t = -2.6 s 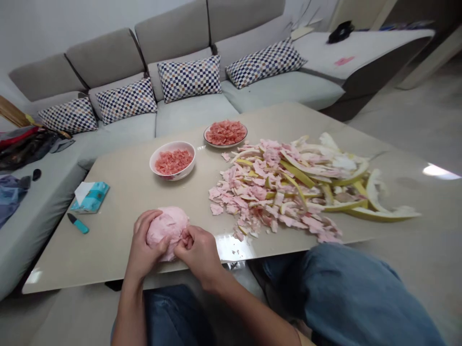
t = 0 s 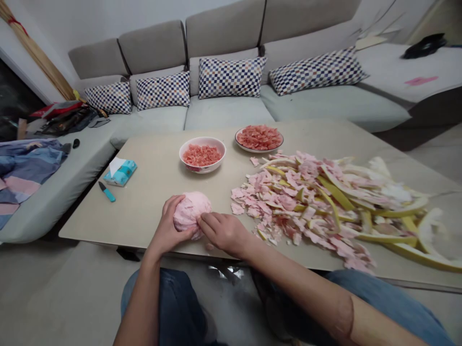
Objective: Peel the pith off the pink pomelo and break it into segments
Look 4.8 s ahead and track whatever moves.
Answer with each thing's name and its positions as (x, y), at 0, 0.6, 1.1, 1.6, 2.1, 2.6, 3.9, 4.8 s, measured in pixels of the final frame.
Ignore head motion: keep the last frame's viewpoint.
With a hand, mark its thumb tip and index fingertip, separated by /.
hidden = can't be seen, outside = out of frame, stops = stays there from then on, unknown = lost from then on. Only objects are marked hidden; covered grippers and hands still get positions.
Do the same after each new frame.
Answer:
peeled pink pomelo: (192, 213) (191, 214) (192, 213) (192, 213) (190, 215) (190, 216) (198, 222) (196, 218)
left hand: (193, 226)/(185, 198) (192, 226)/(185, 198) (192, 225)/(184, 198) (193, 227)/(185, 198) (189, 227)/(181, 199) (176, 208)/(171, 197) (200, 227)/(189, 200) (199, 222)/(185, 199)
right hand: (202, 226)/(198, 226) (204, 218)/(199, 215) (204, 216)/(200, 217) (202, 222)/(200, 225) (250, 204)/(245, 202) (218, 212)/(216, 202) (215, 237)/(214, 216) (214, 227)/(210, 228)

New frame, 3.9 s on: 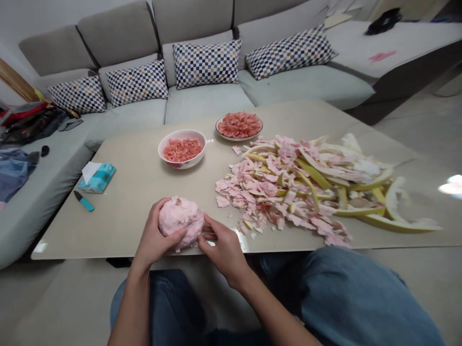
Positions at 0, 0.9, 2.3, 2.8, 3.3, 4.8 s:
peeled pink pomelo: (181, 223) (178, 219) (168, 215) (176, 219) stops
left hand: (183, 228)/(169, 201) (181, 223)/(165, 200) (159, 213)/(150, 196) (177, 222)/(163, 197) (181, 226)/(168, 199) (180, 225)/(166, 199)
right hand: (200, 236)/(198, 213) (199, 225)/(195, 226) (208, 214)/(203, 206) (196, 222)/(193, 216) (200, 224)/(196, 219) (205, 215)/(202, 205)

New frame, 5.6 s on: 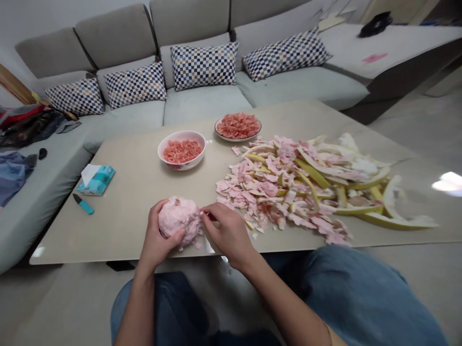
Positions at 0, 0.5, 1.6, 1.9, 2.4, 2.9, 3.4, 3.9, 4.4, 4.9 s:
right hand: (206, 214)/(200, 213) (230, 200)/(226, 198) (189, 220)/(183, 217) (183, 215)/(180, 217) (184, 209)/(183, 208) (213, 160)/(207, 156) (247, 183)/(238, 177) (194, 213)/(191, 206) (195, 210)/(190, 204) (192, 195)/(188, 198)

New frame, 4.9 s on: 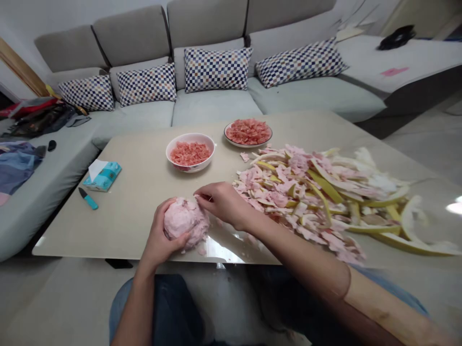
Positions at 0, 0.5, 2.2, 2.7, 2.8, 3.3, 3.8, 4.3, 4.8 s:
left hand: (187, 231)/(175, 201) (184, 231)/(175, 201) (193, 230)/(180, 203) (192, 230)/(180, 204) (191, 231)/(179, 205) (181, 219)/(183, 208) (181, 213)/(186, 211) (179, 212)/(184, 210) (183, 213)/(188, 211)
right hand: (199, 198)/(195, 201) (227, 185)/(219, 185) (196, 215)/(198, 216) (195, 199)/(195, 202) (202, 189)/(200, 191) (229, 202)/(221, 201) (187, 218)/(187, 216) (187, 213)/(186, 211) (190, 214)/(185, 210)

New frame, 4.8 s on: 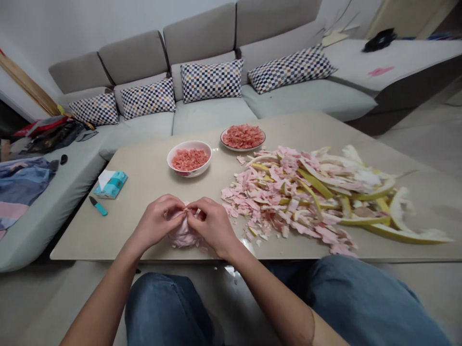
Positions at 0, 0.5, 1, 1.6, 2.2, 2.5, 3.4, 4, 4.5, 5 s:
left hand: (184, 213)/(188, 211) (179, 211)/(183, 211) (181, 211)/(183, 212) (179, 210)/(181, 211) (192, 226)/(175, 206) (191, 225)/(176, 206) (190, 228)/(179, 207) (183, 224)/(184, 211) (181, 214)/(186, 215) (178, 214)/(182, 213)
right hand: (190, 214)/(186, 211) (196, 220)/(189, 217) (192, 222)/(190, 226) (223, 245)/(221, 251) (259, 199)/(254, 198) (195, 215)/(188, 213) (191, 216)/(191, 217) (193, 216)/(193, 220) (191, 217)/(191, 219) (190, 218)/(189, 218)

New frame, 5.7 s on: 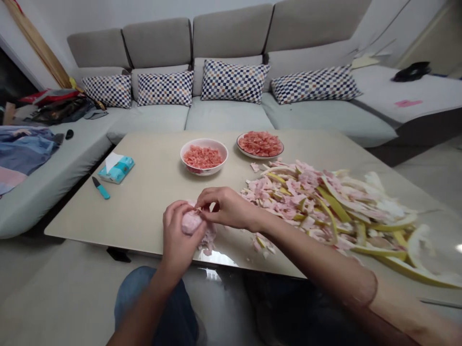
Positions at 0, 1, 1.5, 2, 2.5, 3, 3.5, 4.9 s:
left hand: (197, 220)/(193, 210) (194, 211)/(198, 210) (181, 217)/(188, 220) (196, 217)/(197, 207) (192, 216)/(196, 216) (187, 217)/(192, 217) (183, 216)/(186, 218) (174, 212)/(170, 231)
right hand: (203, 213)/(196, 214) (202, 212)/(199, 212) (205, 208)/(203, 209) (197, 210)/(198, 214) (198, 206)/(207, 220) (211, 196)/(214, 209) (267, 181)/(264, 191) (187, 231)/(193, 200)

